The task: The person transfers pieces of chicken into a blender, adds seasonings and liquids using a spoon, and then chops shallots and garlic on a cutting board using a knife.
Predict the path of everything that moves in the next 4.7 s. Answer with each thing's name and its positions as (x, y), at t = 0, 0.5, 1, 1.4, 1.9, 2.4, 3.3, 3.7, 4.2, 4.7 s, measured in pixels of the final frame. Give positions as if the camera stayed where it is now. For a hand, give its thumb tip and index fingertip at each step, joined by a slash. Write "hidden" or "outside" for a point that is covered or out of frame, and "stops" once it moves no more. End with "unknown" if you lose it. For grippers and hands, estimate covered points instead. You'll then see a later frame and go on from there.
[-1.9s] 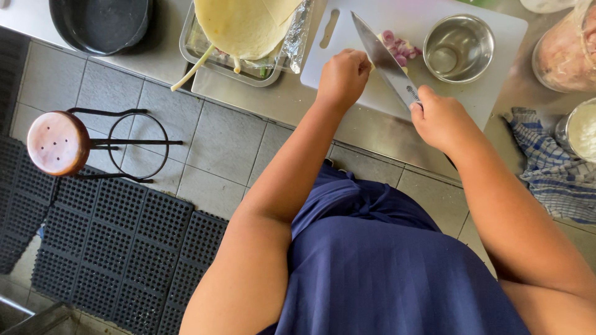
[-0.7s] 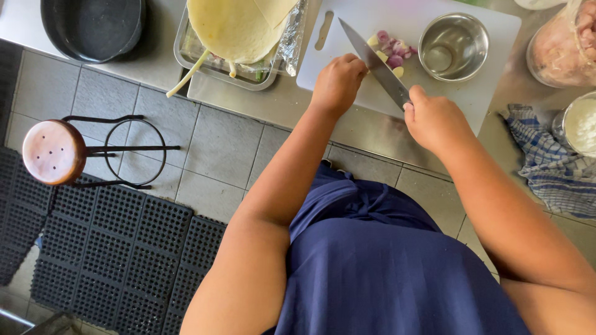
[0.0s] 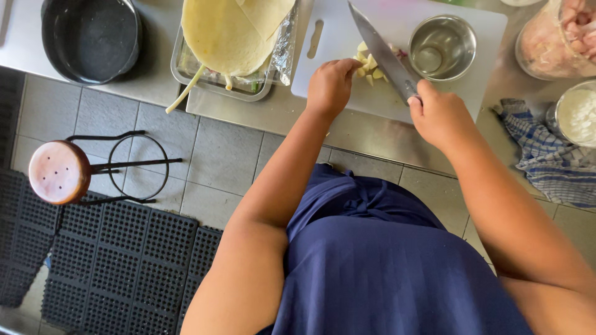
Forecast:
chef's knife with black handle: (393, 69) (423, 76) (435, 59) (432, 62) (475, 77) (377, 83) (365, 88) (363, 81) (359, 87) (414, 65)
peeled garlic clove: hidden hidden hidden hidden outside (336, 84) (345, 76) (348, 77) (347, 75) hidden
left hand: (353, 69)/(357, 67) outside outside outside outside (337, 89)/(335, 79) (345, 78)/(341, 81) (345, 78)/(340, 79) (345, 80)/(342, 78) (346, 57)/(353, 47)
right hand: (411, 99)/(421, 97) (450, 96)/(457, 79) (469, 76)/(467, 52) (470, 81)/(467, 56) (460, 85)/(466, 68) (396, 114)/(404, 101) (383, 116)/(391, 109) (381, 108)/(388, 102) (375, 114)/(383, 109) (429, 93)/(439, 84)

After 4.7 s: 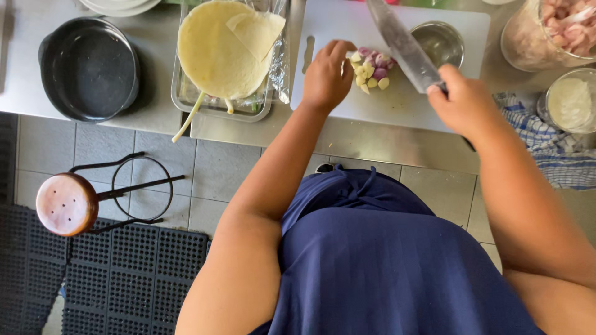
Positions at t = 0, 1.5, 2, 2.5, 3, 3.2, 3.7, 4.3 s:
chef's knife with black handle: (414, 61) (459, 25) (455, 28) (365, 95) (368, 94) (367, 90) (366, 88) (360, 86)
peeled garlic clove: hidden hidden outside (331, 84) (334, 76) (342, 74) stops
left hand: (346, 61)/(352, 50) (361, 3)/outside (362, 5)/outside (335, 93)/(333, 82) (337, 81)/(334, 70) (338, 78)/(340, 70) (339, 78)/(338, 79) (338, 77)/(339, 79)
right hand: (432, 88)/(441, 78) (484, 56)/(494, 49) (480, 67)/(492, 60) (382, 119)/(391, 110) (384, 119)/(393, 113) (382, 118)/(392, 111) (384, 117)/(395, 112) (377, 110)/(386, 105)

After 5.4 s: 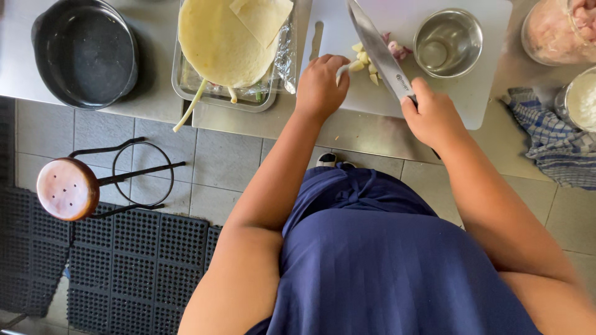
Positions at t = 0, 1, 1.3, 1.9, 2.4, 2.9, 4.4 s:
chef's knife with black handle: (391, 73) (366, 86) (365, 85) (365, 85) (364, 85) (376, 79) (425, 77)
left hand: (344, 65)/(346, 62) (346, 83)/(349, 78) (346, 83)/(349, 78) (346, 84)/(347, 82) (348, 84)/(346, 81) (347, 82)/(346, 81) outside
right hand: (403, 100)/(415, 94) (386, 118)/(392, 107) (385, 118)/(391, 109) (385, 118)/(393, 110) (385, 115)/(392, 106) (394, 110)/(401, 98) (458, 103)/(458, 85)

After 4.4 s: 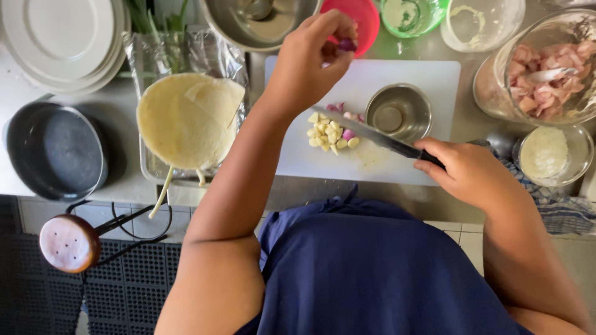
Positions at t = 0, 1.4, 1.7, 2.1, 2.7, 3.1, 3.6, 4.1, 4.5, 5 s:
chef's knife with black handle: (384, 140) (338, 166) (375, 147) (439, 128) (406, 173) (396, 165) (371, 163) (346, 167) (343, 161) (423, 143)
pile of chopped shallots and garlic: (333, 130) (333, 130) (333, 130) (333, 130) (333, 130) (340, 138) (343, 132) (327, 129) (314, 122) (417, 80)
small purple shallot: (346, 44) (307, 148) (305, 143) (331, 43) hidden hidden hidden hidden hidden (348, 34)
left hand: (348, 61)/(348, 41) (307, 149)/(305, 146) (311, 148)/(306, 143) (347, 45)/(336, 38) (314, 121)/(304, 99) (349, 146)/(323, 104) (366, 132)/(338, 96) (342, 118)/(334, 103) (334, 108)/(329, 96) (435, 62)/(433, 48)
right hand: (416, 167)/(416, 147) (358, 190)/(361, 175) (391, 179)/(398, 163) (444, 171)/(455, 155) (437, 213)/(441, 196) (410, 211)/(413, 186) (381, 191)/(385, 174) (353, 190)/(352, 178) (350, 189)/(353, 172) (419, 176)/(434, 157)

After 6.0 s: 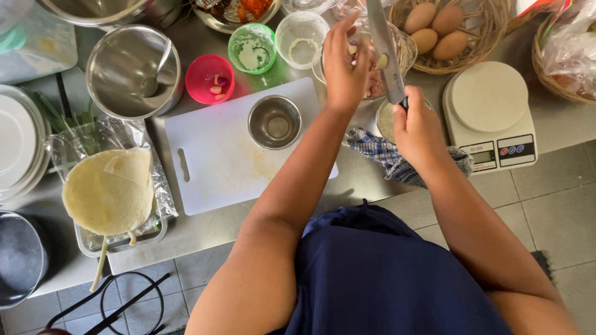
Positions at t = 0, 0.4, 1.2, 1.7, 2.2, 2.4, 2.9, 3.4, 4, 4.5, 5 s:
chef's knife with black handle: (390, 70) (405, 64) (335, 87) (287, 164) (276, 178) (276, 178) (277, 170) (275, 172) (270, 170) (279, 159) (280, 171)
pile of chopped shallots and garlic: (365, 56) (361, 66) (353, 87) stops
small purple shallot: (221, 80) (221, 80) (234, 134) (241, 164) (248, 159) (249, 161) (249, 158) (247, 156) (245, 155) (257, 151) (253, 157)
left hand: (358, 40)/(354, 8) (366, 51)/(355, 14) (212, 71)/(214, 67) (249, 171)/(240, 165) (251, 161)/(248, 160) (251, 162)/(249, 161) (250, 162)/(248, 160) (247, 160)/(245, 159) (243, 157)/(243, 157) (248, 157)/(247, 155) (257, 163)/(248, 149)
right hand: (396, 107)/(406, 88) (406, 99)/(410, 83) (354, 125)/(350, 107) (315, 193)/(310, 172) (303, 200)/(290, 177) (304, 200)/(290, 176) (303, 190)/(291, 169) (301, 196)/(289, 174) (294, 190)/(283, 167) (302, 184)/(294, 158) (302, 192)/(293, 167)

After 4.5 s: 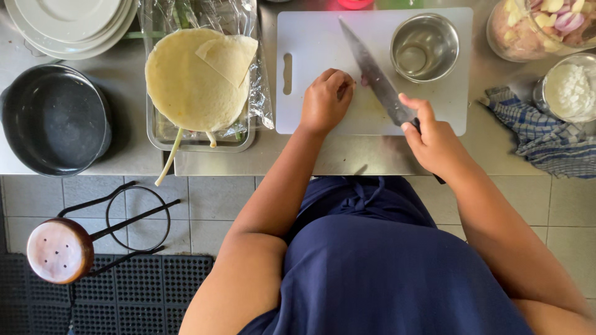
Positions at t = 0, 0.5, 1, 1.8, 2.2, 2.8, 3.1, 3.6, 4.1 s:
chef's knife with black handle: (387, 95) (383, 109) (377, 117) (429, 93) (573, 44) (552, 55) (547, 55) (508, 49) (476, 39)
small purple shallot: (363, 81) (357, 87) (343, 94) (396, 58) (503, 1) hidden hidden hidden hidden
left hand: (350, 86)/(350, 83) (357, 95)/(357, 75) (343, 96)/(339, 88) (402, 66)/(399, 49) (502, 10)/outside (494, 24)/outside (494, 17)/outside outside (334, 7)/outside
right hand: (404, 129)/(405, 99) (401, 138)/(400, 108) (395, 142)/(390, 116) (446, 134)/(444, 100) (559, 99)/(584, 59) (550, 108)/(554, 72) (548, 112)/(560, 73) (516, 99)/(529, 58) (487, 88)/(497, 46)

